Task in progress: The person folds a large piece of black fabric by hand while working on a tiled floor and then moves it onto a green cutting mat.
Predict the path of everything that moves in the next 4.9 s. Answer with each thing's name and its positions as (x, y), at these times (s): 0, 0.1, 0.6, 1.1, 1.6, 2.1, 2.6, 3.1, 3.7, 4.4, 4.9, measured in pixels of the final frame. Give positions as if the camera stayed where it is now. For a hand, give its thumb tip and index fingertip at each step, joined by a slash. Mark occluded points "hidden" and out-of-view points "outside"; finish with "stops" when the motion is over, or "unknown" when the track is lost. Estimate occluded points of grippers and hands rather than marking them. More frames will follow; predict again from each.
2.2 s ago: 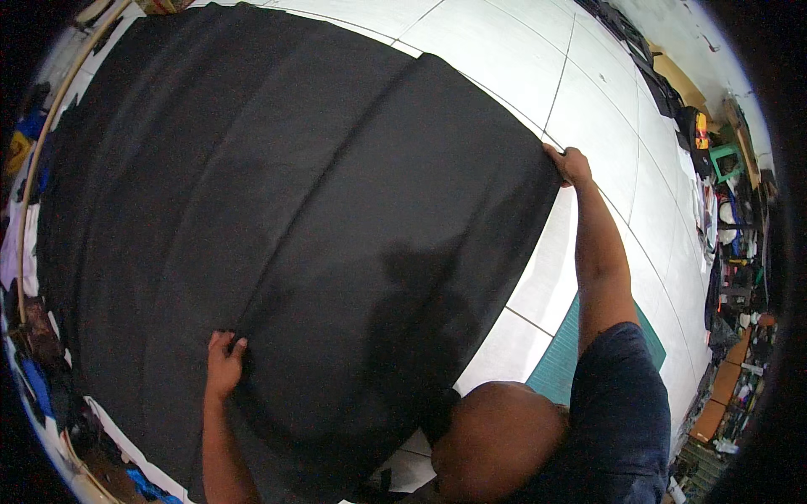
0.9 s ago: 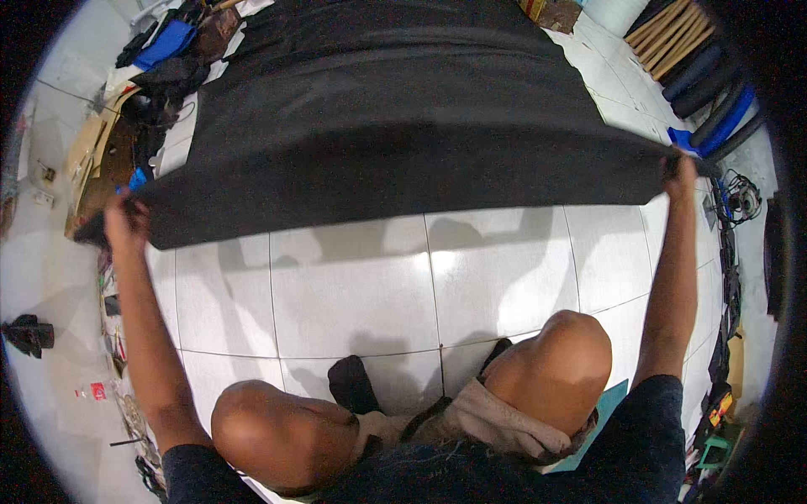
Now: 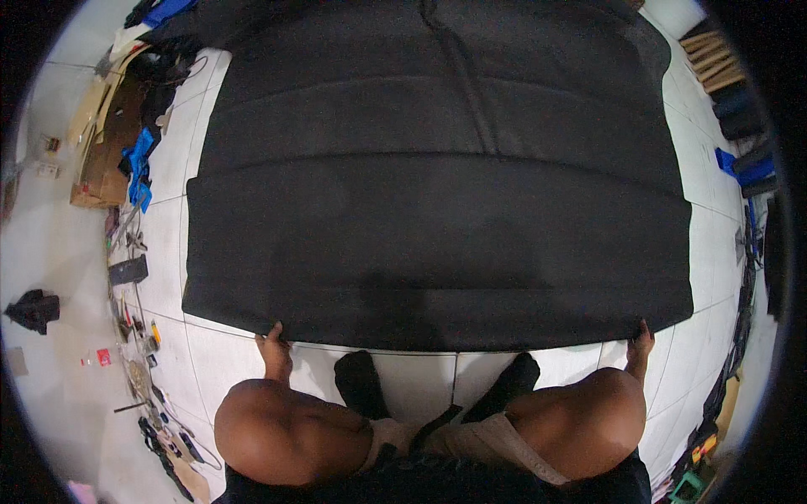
large black fabric sheet: (439, 176) (429, 179) (372, 175) (382, 181) (450, 168) (470, 192) (477, 189) (464, 135) (478, 114) (353, 157) (333, 178)
left hand: (281, 323)/(269, 316) (277, 332)/(272, 326) (194, 313)/(192, 315) (194, 333)/(188, 340) (252, 344)/(260, 341) (249, 350)/(257, 345) (139, 214)/(147, 213) (307, 243)/(290, 221) (239, 235)/(250, 232) (201, 296)/(203, 296) (189, 291)/(192, 294)
right hand: (643, 319)/(645, 317) (647, 315)/(653, 321) (547, 175)/(541, 148) (533, 184)/(531, 167) (618, 336)/(614, 341) (646, 353)/(641, 349) (720, 216)/(719, 221) (555, 243)/(570, 223) (607, 237)/(596, 244) (629, 252)/(646, 227) (518, 137)/(514, 121)

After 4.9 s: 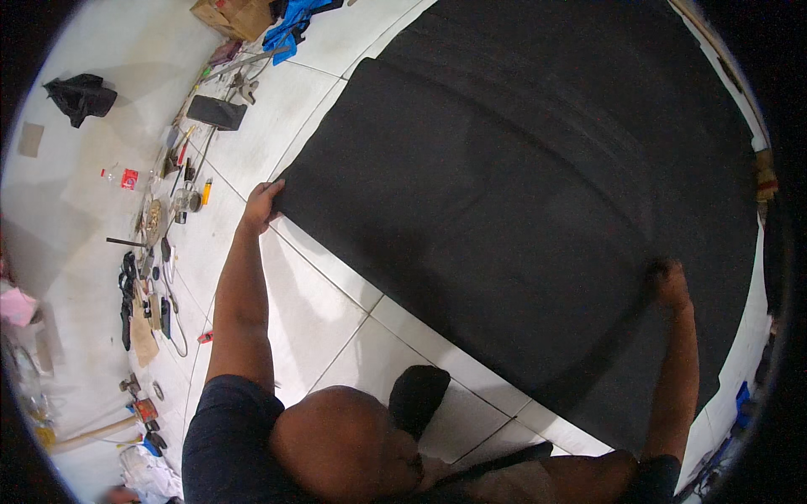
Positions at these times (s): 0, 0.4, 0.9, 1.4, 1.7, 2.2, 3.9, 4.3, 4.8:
large black fabric sheet: (530, 195) (534, 206) (577, 218) (627, 284) (623, 287) (663, 342) (592, 276) (582, 263) (579, 339)
left hand: (282, 182)/(281, 186) (275, 198)/(274, 207) (345, 253)/(353, 259) (292, 222)/(299, 218) (333, 220)/(325, 217) (593, 237)/(594, 216) (327, 258)/(334, 255) (296, 237)/(303, 236) (230, 245)/(241, 237)
right hand: (660, 273)/(666, 258) (659, 279)/(665, 268) (610, 450)/(626, 448) (610, 458)/(607, 454) (590, 459)/(578, 459) (633, 472)/(625, 476) (600, 473)/(598, 469) (587, 486)/(585, 482) outside

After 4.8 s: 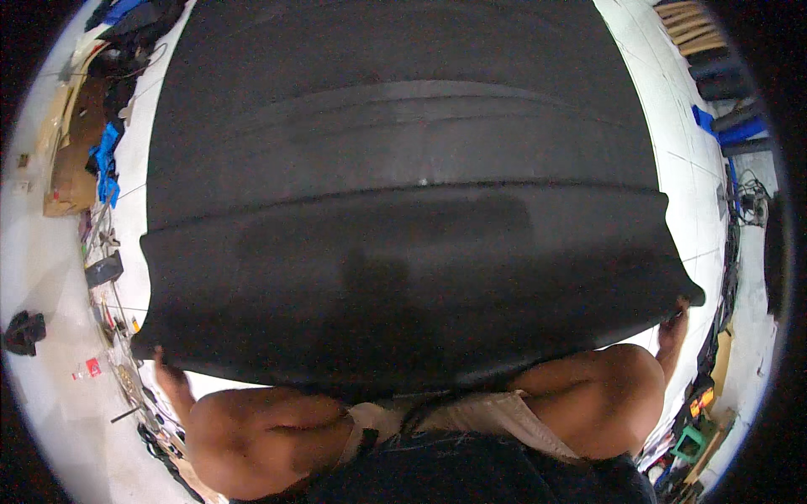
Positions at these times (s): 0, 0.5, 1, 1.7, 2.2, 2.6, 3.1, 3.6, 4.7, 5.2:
large black fabric sheet: (410, 195) (396, 109) (425, 85) (384, 101) (334, 133) (302, 157) (303, 157) (390, 136) (550, 129) (557, 132)
left hand: (156, 345)/(161, 336) (195, 194)/(179, 180) (266, 190)/(252, 175) (219, 266)/(223, 260) (164, 292)/(169, 292) (159, 287)/(167, 291) (165, 306)/(169, 313) (228, 311)/(232, 299) (386, 113)/(386, 93) (410, 109)/(390, 99)
right hand: (679, 300)/(673, 295) (595, 155)/(607, 141) (542, 171)/(557, 157) (591, 242)/(590, 233) (586, 173)/(590, 151) (478, 90)/(478, 78) (491, 97)/(490, 82) (596, 259)/(590, 275) (658, 257)/(659, 266) (661, 257)/(656, 264)

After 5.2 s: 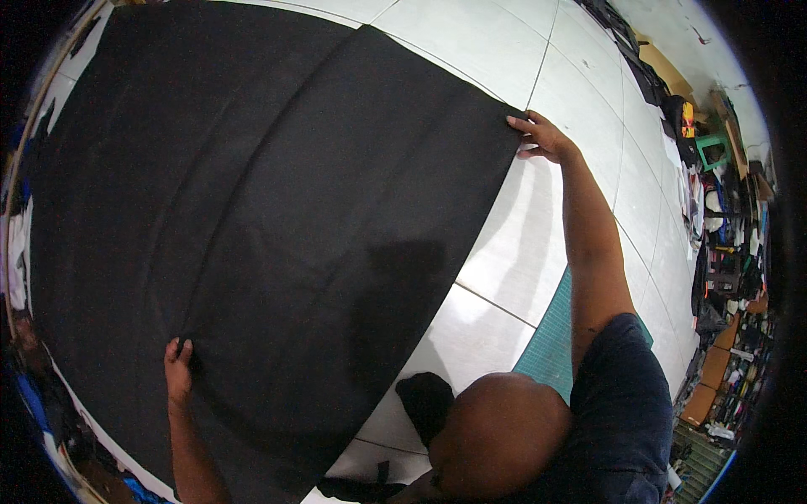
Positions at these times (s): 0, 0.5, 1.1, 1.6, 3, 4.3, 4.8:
large black fabric sheet: (252, 220) (252, 223) (213, 299) (211, 389) (217, 363) (172, 347) (161, 300)
left hand: (189, 342)/(178, 338) (189, 340)/(184, 335) (272, 497)/(280, 495) (300, 499)/(300, 493) outside (225, 450)/(205, 449) (201, 473)/(206, 462)
right hand: (510, 119)/(517, 123) (509, 130)/(521, 128) (470, 218)/(488, 206) (465, 209)/(452, 210) (514, 187)/(499, 189) (291, 292)/(281, 250) (323, 214)/(348, 219)

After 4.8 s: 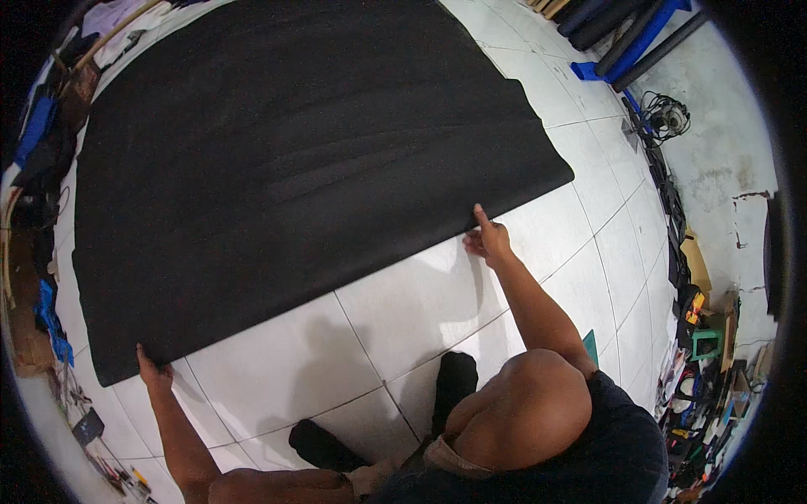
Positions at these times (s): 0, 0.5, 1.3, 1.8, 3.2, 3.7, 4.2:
large black fabric sheet: (303, 164) (251, 218) (193, 278) (202, 291) (306, 236) (370, 200) (422, 183)
left hand: (138, 344)/(149, 340) (184, 390)/(184, 383) (141, 425)/(142, 424) (145, 432)/(150, 432) (209, 434)/(212, 425) (148, 376)/(142, 373) (277, 228)/(271, 208)
right hand: (474, 209)/(474, 227) (526, 235)/(516, 233) (310, 166)/(299, 147) (311, 175)/(309, 165) (527, 256)/(519, 258) (539, 268)/(532, 273) (584, 236)/(587, 239)

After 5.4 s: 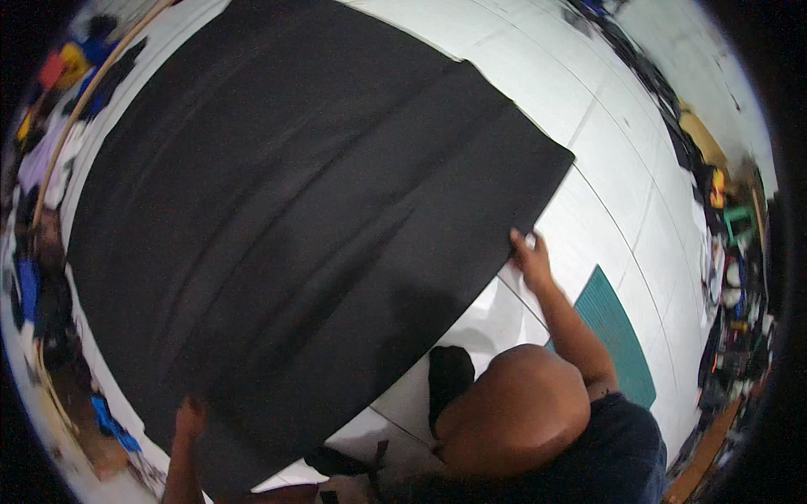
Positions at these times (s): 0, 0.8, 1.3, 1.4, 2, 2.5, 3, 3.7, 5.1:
large black fabric sheet: (303, 227) (168, 294) (175, 307) (201, 285) (259, 304) (203, 334) (217, 258) (209, 232) (201, 355)
left hand: (209, 412)/(199, 400) (155, 458)/(160, 459) (171, 475)/(165, 470) (199, 461)/(194, 458) (267, 500)/(266, 493) (126, 459)/(126, 451) (224, 388)/(203, 379) (196, 417)/(200, 412) (219, 487)/(227, 486)
right hand: (515, 231)/(527, 230) (490, 55)/(491, 59) (524, 104)/(524, 93) (501, 150)/(508, 136) (554, 222)/(550, 221) (454, 39)/(458, 38) (354, 242)/(356, 207) (426, 172)/(425, 171) (255, 217)/(253, 206)

